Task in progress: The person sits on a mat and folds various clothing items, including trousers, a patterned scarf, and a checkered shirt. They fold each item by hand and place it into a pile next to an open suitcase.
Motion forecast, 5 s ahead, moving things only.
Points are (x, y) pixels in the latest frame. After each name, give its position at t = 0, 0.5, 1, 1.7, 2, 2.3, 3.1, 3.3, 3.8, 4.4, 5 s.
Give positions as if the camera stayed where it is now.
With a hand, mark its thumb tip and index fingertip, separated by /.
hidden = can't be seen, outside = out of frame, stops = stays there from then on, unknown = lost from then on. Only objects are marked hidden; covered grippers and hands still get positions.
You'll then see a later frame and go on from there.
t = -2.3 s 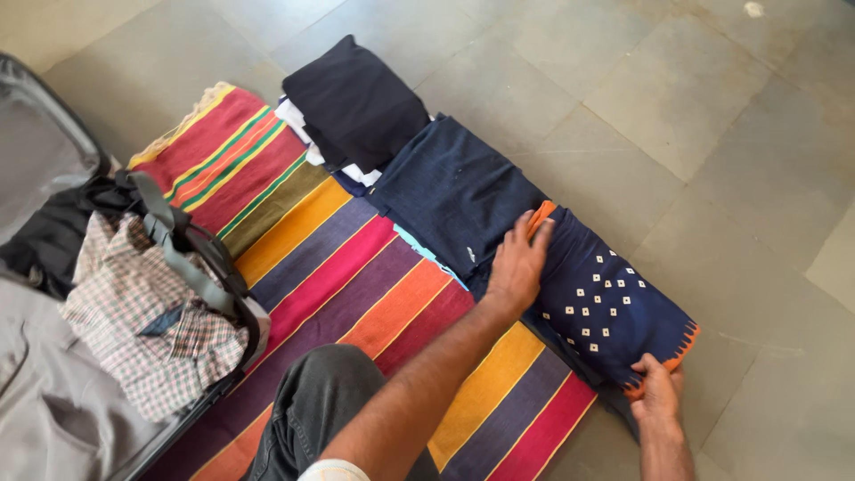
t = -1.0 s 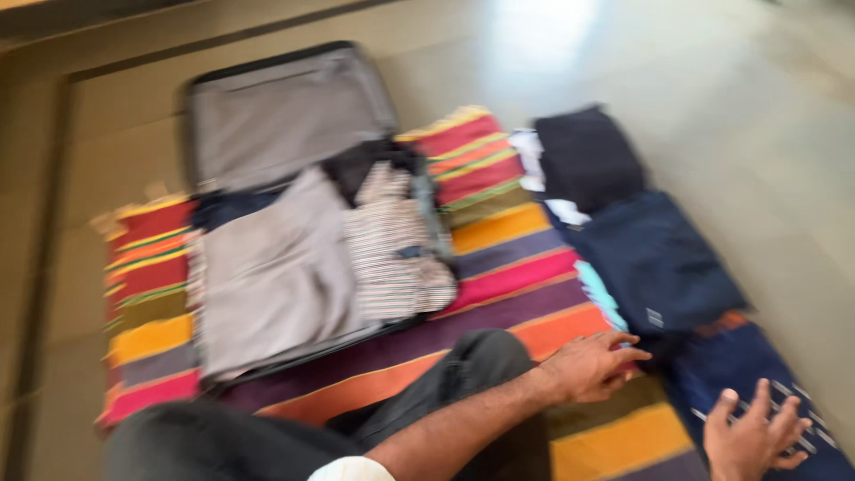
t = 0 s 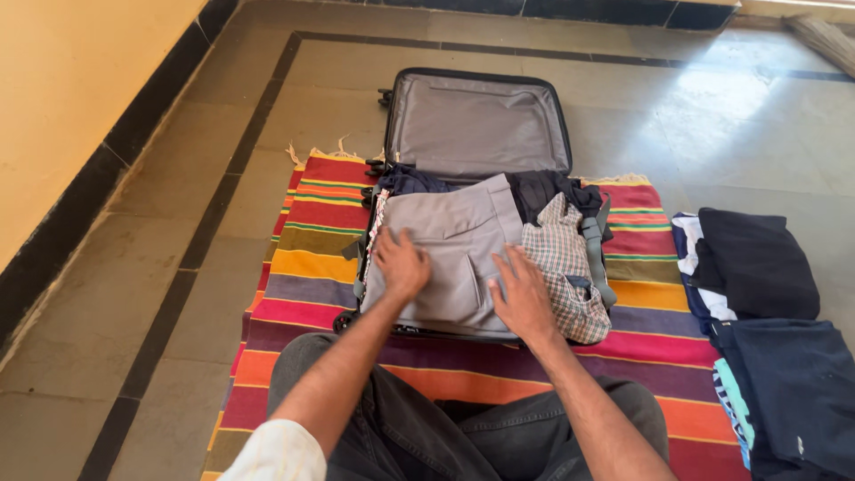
light grey trousers: (448, 254) (441, 248) (443, 242) (464, 242) (457, 228) (422, 159) (505, 251) (492, 257) (488, 255) (481, 248) (466, 253)
left hand: (425, 249)/(404, 228) (401, 257)/(371, 257) (394, 252)/(368, 255) (399, 226)/(405, 237) (408, 211)/(441, 214) (380, 198)/(415, 199) (453, 261)/(429, 247) (452, 262)/(440, 255) (447, 249)/(438, 243) (434, 237)/(433, 222) (434, 252)/(432, 236)
right hand: (493, 287)/(497, 259) (513, 277)/(525, 239) (493, 280)/(505, 244) (421, 268)/(439, 228) (431, 216)/(437, 189) (509, 128)/(503, 135) (493, 261)/(503, 245) (536, 216)/(545, 207) (465, 255)/(473, 227) (526, 247)/(532, 244) (488, 249)/(502, 226)

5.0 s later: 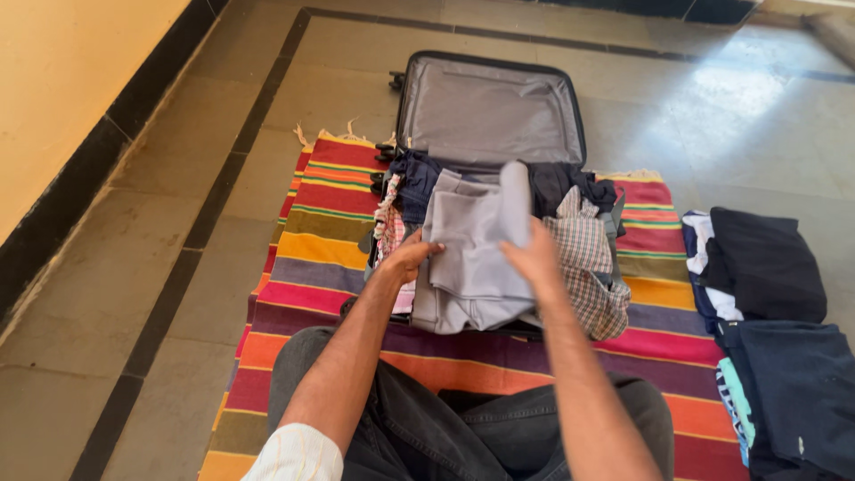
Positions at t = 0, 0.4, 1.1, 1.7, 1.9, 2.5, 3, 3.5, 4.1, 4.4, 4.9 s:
light grey trousers: (474, 249) (462, 233) (457, 213) (463, 234) (461, 231) (468, 247) (477, 251) (477, 251) (470, 252) (476, 250) (474, 256)
left hand: (443, 247)/(441, 230) (426, 219)/(442, 230) (440, 213)/(451, 209) (420, 220)/(425, 213) (389, 207)/(401, 206) (418, 227)/(398, 226) (442, 221)/(437, 193) (469, 248)/(453, 220) (440, 238)/(423, 218) (471, 247)/(466, 226) (447, 240)/(433, 216)
right hand: (499, 246)/(514, 223) (429, 260)/(440, 232) (496, 252)/(504, 227) (517, 251)/(524, 243) (526, 243)/(528, 240) (526, 232)/(537, 229) (526, 231)/(541, 223) (501, 237)/(505, 214) (509, 237)/(514, 216) (507, 238)/(513, 216) (503, 250)/(520, 218)

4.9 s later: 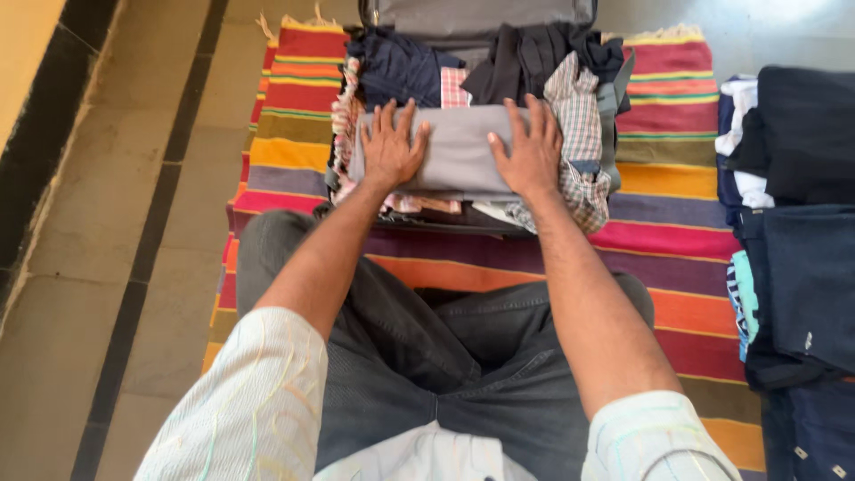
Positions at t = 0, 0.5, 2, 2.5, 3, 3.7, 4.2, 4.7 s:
light grey trousers: (458, 150) (461, 175) (512, 101) (520, 110) (610, 126) outside outside outside
left hand: (427, 130)/(412, 103) (427, 152)/(417, 124) (450, 136)/(466, 127) (447, 135)/(462, 121) (577, 134)/(591, 120) (834, 246)/(818, 216) outside outside
right hand: (492, 141)/(513, 102) (514, 164)/(530, 138) (611, 166)/(555, 121) (583, 143)/(582, 128) (683, 175)/(679, 150) outside outside outside

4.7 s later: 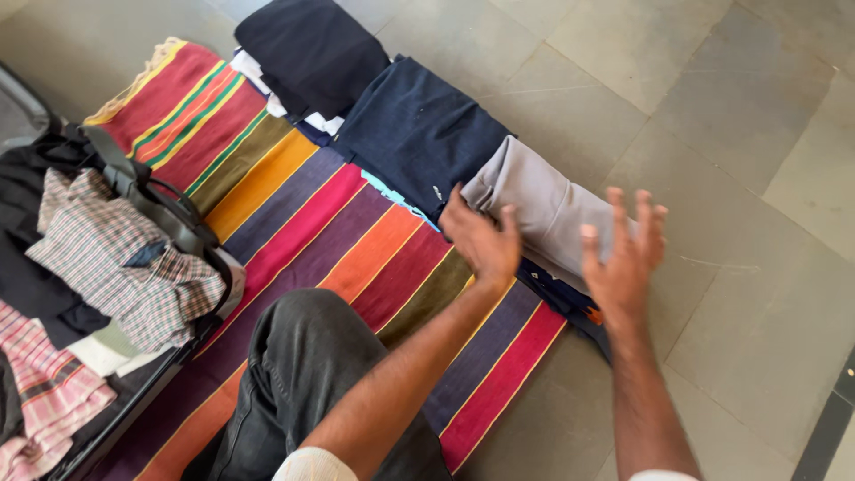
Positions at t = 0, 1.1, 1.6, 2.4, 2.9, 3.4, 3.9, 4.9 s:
checkered shirt: (123, 261) (123, 261) (123, 261) (148, 286) (58, 359) outside (68, 376) (62, 358)
left hand: (516, 210)/(470, 192) (364, 264)/(352, 222) (22, 431)/outside (113, 331)/(125, 333) outside outside outside outside
right hand: (584, 234)/(615, 199) (427, 244)/(429, 207) (27, 431)/outside (90, 329)/(66, 278) (52, 303)/(92, 300) outside (31, 329)/(51, 314) (26, 276)/(15, 258)

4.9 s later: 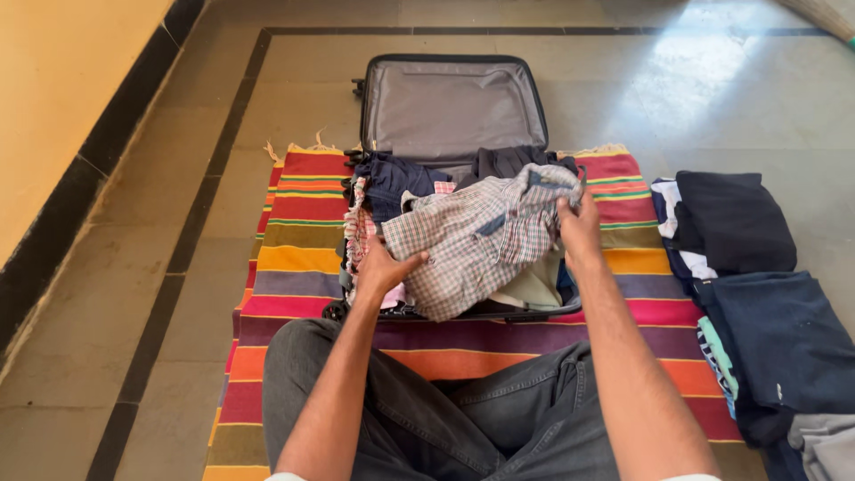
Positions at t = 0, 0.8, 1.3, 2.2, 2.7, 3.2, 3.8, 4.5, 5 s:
checkered shirt: (481, 240) (544, 210) (476, 299) (479, 304) (470, 321) (473, 322) (473, 330) (474, 253) (474, 194)
left hand: (425, 258)/(384, 238) (422, 253)/(446, 212) (473, 218)/(468, 203) (479, 213)/(463, 217) (468, 214)/(464, 211) (466, 216)/(466, 227) (475, 234)/(484, 245) unknown
right hand: (560, 200)/(563, 188) (580, 25)/(597, 4) (497, 201)/(501, 184) (485, 218)/(493, 203) (480, 223)/(484, 212) (475, 227)/(480, 221) (477, 238)/(472, 241) unknown

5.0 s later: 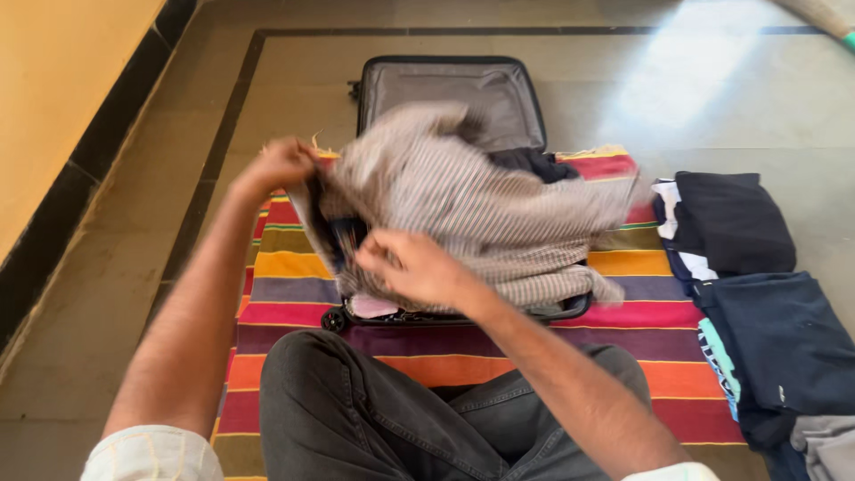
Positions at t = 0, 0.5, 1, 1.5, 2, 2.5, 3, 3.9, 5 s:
checkered shirt: (461, 214) (442, 235) (456, 214) (454, 225) (435, 224) (456, 217) (450, 217) (448, 226) (433, 226)
left hand: (316, 160)/(317, 158) (456, 237)/(457, 228) (508, 209)/(502, 190) (425, 249)/(425, 245) (472, 220)/(470, 213) (485, 233)/(472, 235) (467, 237)/(461, 248) (472, 252)/(468, 260) (497, 274)/(496, 275)
right hand: (360, 262)/(370, 263) (578, 195)/(574, 198) (594, 207)/(601, 200) (571, 233)/(584, 221) (515, 254)/(519, 240) (488, 241)/(488, 233) (479, 254)/(483, 249) (477, 267)/(476, 260) (551, 277)/(545, 267)

